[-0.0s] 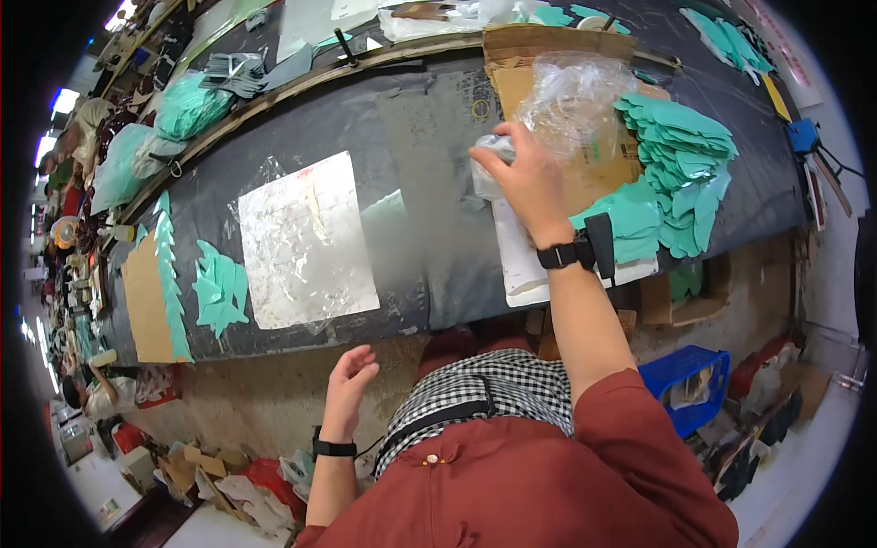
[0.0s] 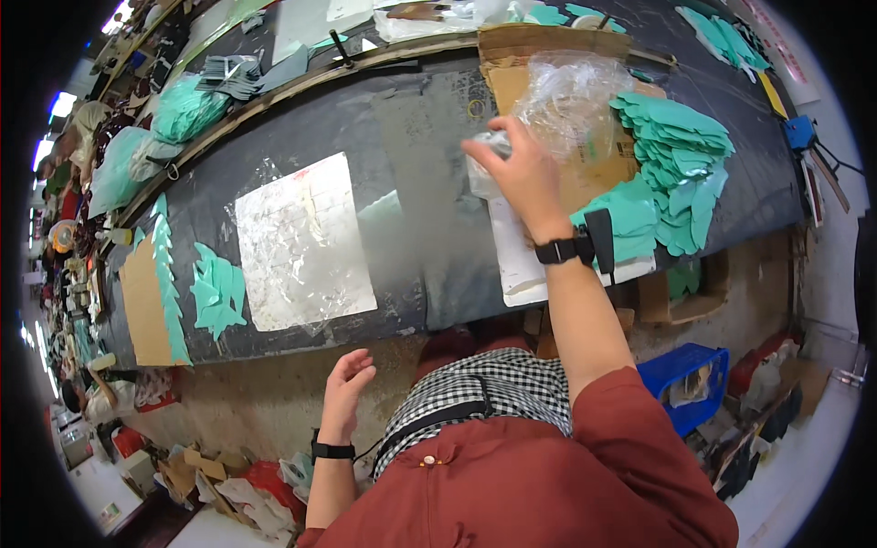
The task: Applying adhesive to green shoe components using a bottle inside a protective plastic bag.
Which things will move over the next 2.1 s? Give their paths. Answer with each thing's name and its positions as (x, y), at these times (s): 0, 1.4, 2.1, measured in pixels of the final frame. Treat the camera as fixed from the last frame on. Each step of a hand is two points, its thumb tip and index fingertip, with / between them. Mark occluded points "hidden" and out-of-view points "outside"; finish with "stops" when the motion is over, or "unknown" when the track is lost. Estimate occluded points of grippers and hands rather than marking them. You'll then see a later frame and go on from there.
left hand: (373, 371)/(366, 352) (385, 377)/(383, 367) (512, 440)/(504, 431)
right hand: (475, 142)/(495, 131) (554, 394)/(557, 388) (625, 444)/(624, 440)

